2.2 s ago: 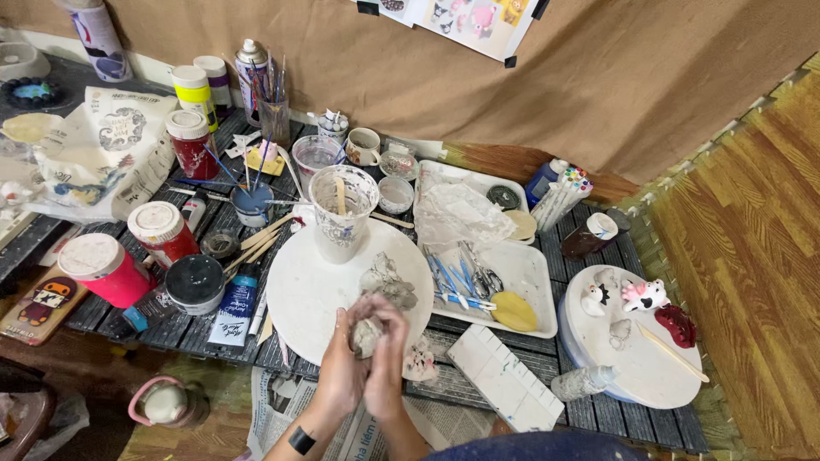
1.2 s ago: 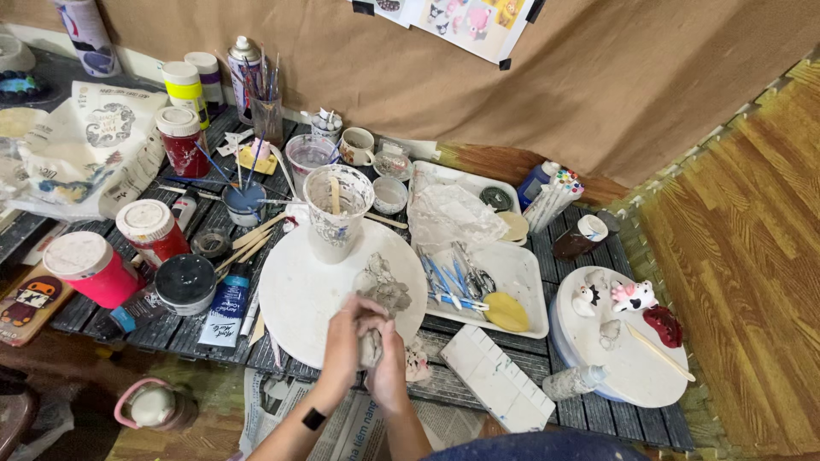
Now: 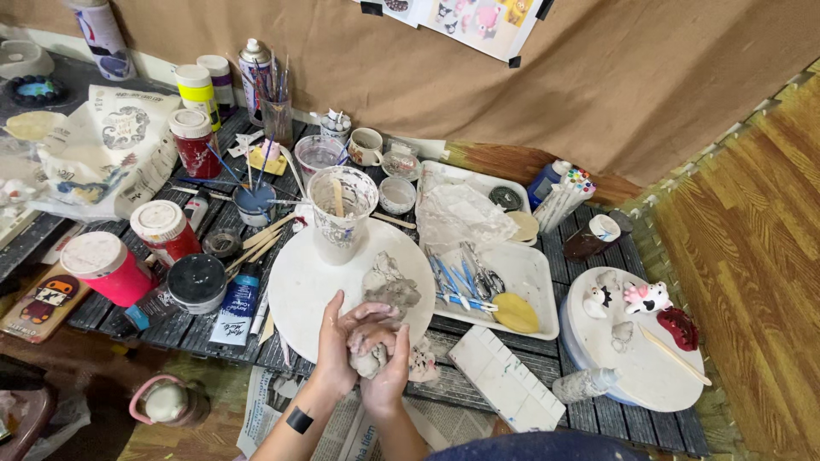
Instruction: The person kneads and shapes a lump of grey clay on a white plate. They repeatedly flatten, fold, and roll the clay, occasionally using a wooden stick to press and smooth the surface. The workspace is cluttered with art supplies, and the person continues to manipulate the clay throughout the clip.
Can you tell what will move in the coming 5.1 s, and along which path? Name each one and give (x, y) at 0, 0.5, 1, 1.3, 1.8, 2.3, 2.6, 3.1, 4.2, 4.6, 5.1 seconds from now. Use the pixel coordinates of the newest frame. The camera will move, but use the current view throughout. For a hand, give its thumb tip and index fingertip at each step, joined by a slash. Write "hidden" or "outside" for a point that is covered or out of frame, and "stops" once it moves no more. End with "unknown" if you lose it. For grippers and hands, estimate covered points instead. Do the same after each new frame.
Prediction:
small grey clay ball: (369, 359) (381, 341) (386, 354) (385, 356) (381, 359) (378, 362) (369, 355) (373, 348) (395, 360) (367, 348) (273, 277)
left hand: (338, 296)/(384, 309) (374, 309)/(390, 329) (361, 319)/(389, 314) (391, 342)/(404, 315) (371, 316)/(385, 328) (369, 334)/(394, 318) (331, 311)/(363, 295) (353, 313)/(373, 307) (392, 371)/(384, 317) (377, 354)/(366, 311) (293, 279)/(277, 250)
right hand: (410, 329)/(373, 353) (406, 326)/(385, 354) (398, 323)/(381, 335) (400, 331)/(373, 321) (369, 334)/(354, 344) (420, 315)/(378, 320) (382, 324)/(356, 328) (378, 326)/(359, 343) (407, 334)/(387, 306) (407, 346)/(382, 295) (367, 246)/(371, 245)

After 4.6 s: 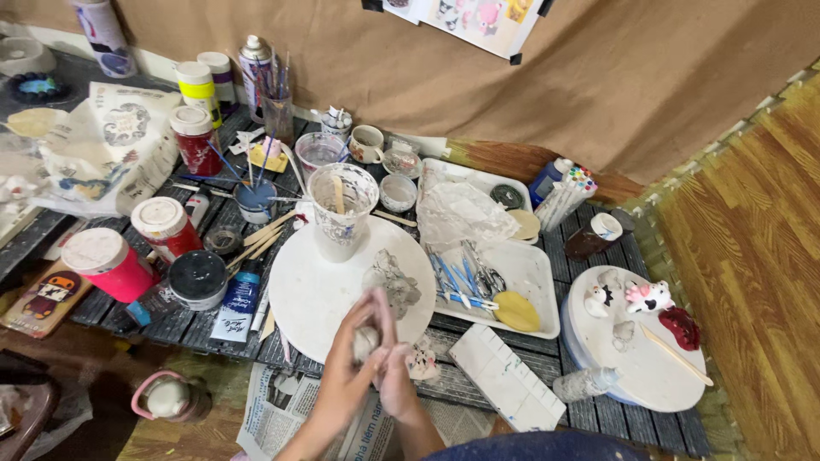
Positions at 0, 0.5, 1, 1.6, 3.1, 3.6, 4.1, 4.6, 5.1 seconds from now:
small grey clay ball: (365, 343) (272, 274) (297, 271) stops
soft grey clay piece: hidden hidden hidden (383, 286) (436, 290) (435, 290) (441, 294) stops
rough grey clay lump: (392, 283) (379, 282) (381, 284) (394, 310) (421, 278) stops
left hand: (381, 352)/(369, 309) (298, 277)/(282, 249) (314, 294)/(271, 225) (387, 305)/(371, 267) (398, 338)/(385, 297) (383, 355)/(387, 345) (394, 303)/(391, 295) (419, 284)/(418, 271) (336, 202)/(335, 190)
right hand: (410, 344)/(385, 293) (370, 245)/(375, 243) (356, 255)/(363, 256) (379, 254)/(377, 257) (455, 277)/(440, 269) (452, 282)/(439, 278) (457, 283)/(444, 275) stops

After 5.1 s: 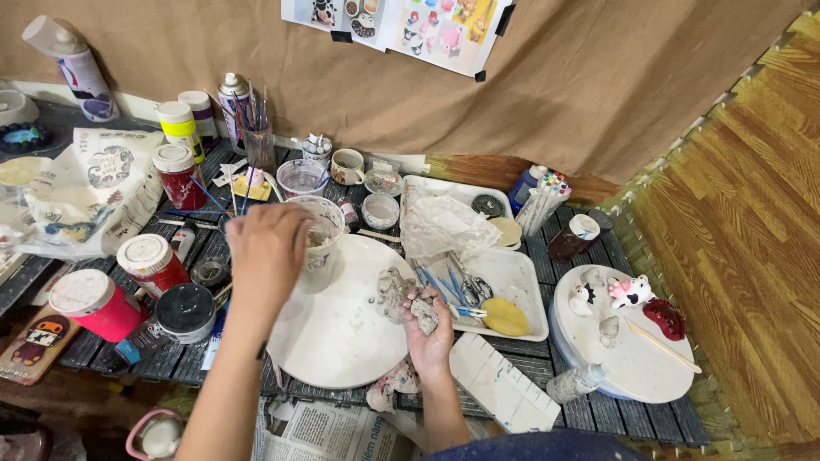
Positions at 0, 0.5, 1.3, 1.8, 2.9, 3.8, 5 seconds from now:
soft grey clay piece: (424, 314) (423, 313) (387, 337) (353, 345) (358, 343) (364, 362) (349, 361)
left hand: (307, 228)/(305, 217) (305, 235)/(309, 222) (376, 361)/(366, 326) (352, 367)/(339, 329) (350, 371)/(343, 349) (361, 384)/(350, 350) (346, 375)/(334, 345)
right hand: (438, 302)/(428, 295) (435, 300)/(426, 294) (423, 318)/(389, 321) (359, 351)/(358, 322) (367, 352)/(368, 328) (395, 353)/(380, 334) (364, 363)/(369, 332)

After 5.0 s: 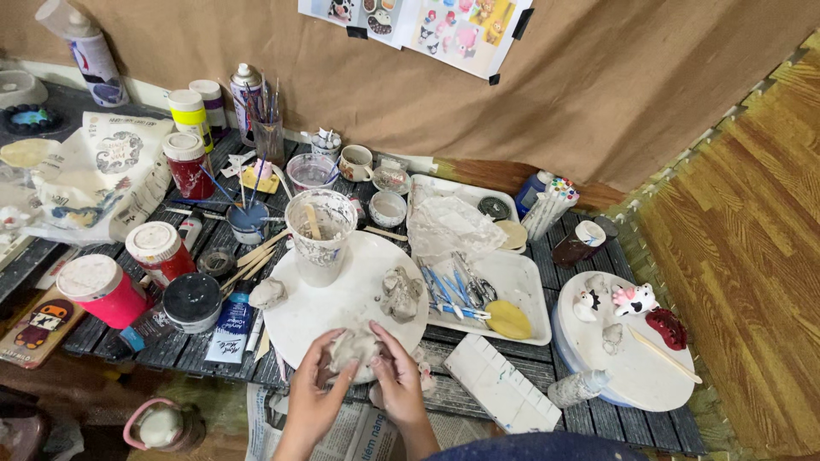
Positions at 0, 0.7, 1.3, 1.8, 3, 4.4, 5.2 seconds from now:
soft grey clay piece: (355, 353) (355, 363) (362, 371) (364, 376) (378, 372) (349, 367) (344, 361)
left hand: (352, 368)/(340, 338) (354, 367)/(346, 346) (360, 374)/(356, 350) (357, 368)/(355, 360) (362, 376)/(358, 369) (340, 362)/(338, 353) (333, 359)/(330, 343)
right hand: (370, 357)/(375, 326) (373, 362)/(371, 347) (370, 373)/(378, 349) (376, 361)/(376, 358) (381, 354)/(380, 352) (362, 365)/(365, 342) (368, 358)/(357, 346)

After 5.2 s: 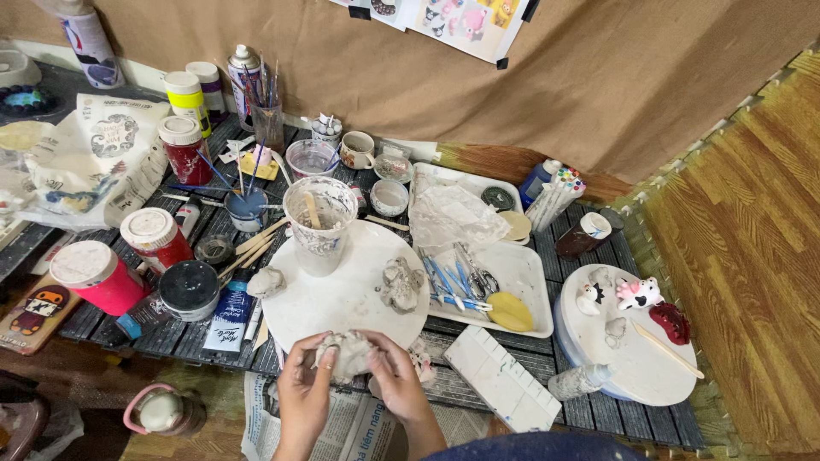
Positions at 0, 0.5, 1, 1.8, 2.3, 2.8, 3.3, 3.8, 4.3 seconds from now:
soft grey clay piece: (343, 355) (352, 358) (350, 358) (366, 360) (362, 357) (363, 359) (371, 362) (363, 370) (351, 354)
left hand: (332, 353)/(330, 337) (353, 363)/(346, 342) (345, 360)/(340, 341) (349, 360)/(347, 350) (345, 357)/(344, 337) (350, 361)/(347, 342) (357, 369)/(356, 351) (357, 372)/(352, 347) (340, 355)/(337, 336)
right hand: (367, 352)/(356, 340) (372, 349)/(366, 344) (356, 355)/(356, 345) (373, 346)/(368, 343) (397, 348)/(368, 330) (373, 355)/(367, 338) (384, 349)/(375, 344) (378, 353)/(369, 351) (374, 352)/(368, 340)

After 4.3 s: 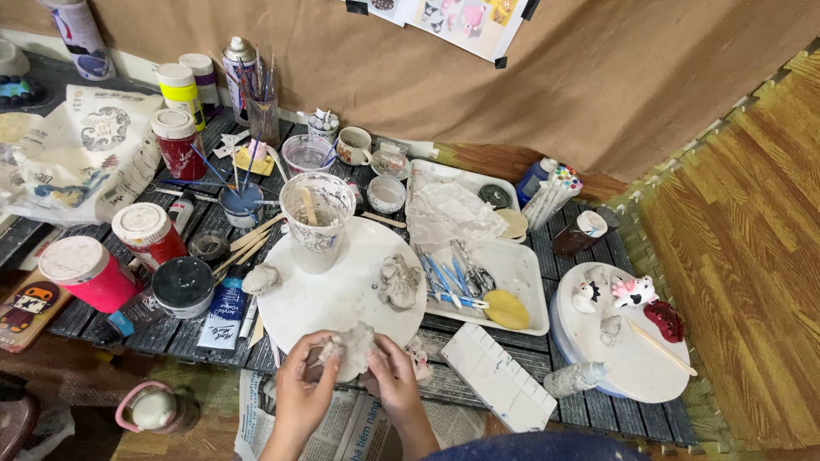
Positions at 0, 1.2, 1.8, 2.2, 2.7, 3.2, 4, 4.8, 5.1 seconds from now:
soft grey clay piece: (348, 352) (355, 375) (358, 382) (357, 373) (351, 368) (343, 363) (353, 356) (369, 357) (363, 361)
left hand: (337, 353)/(335, 334) (356, 369)/(356, 354) (351, 368)/(350, 357) (348, 366)/(351, 354) (350, 363)/(352, 348) (341, 362)/(341, 344) (336, 353)/(340, 339) (354, 359)/(359, 338) (347, 357)/(348, 346)
right hand: (371, 350)/(365, 338) (365, 363)/(362, 355) (366, 360)/(367, 356) (366, 358)/(369, 349) (358, 338)/(349, 338) (353, 350)/(343, 337) (369, 352)/(365, 353) (372, 348)/(370, 343) (373, 354)/(370, 336)

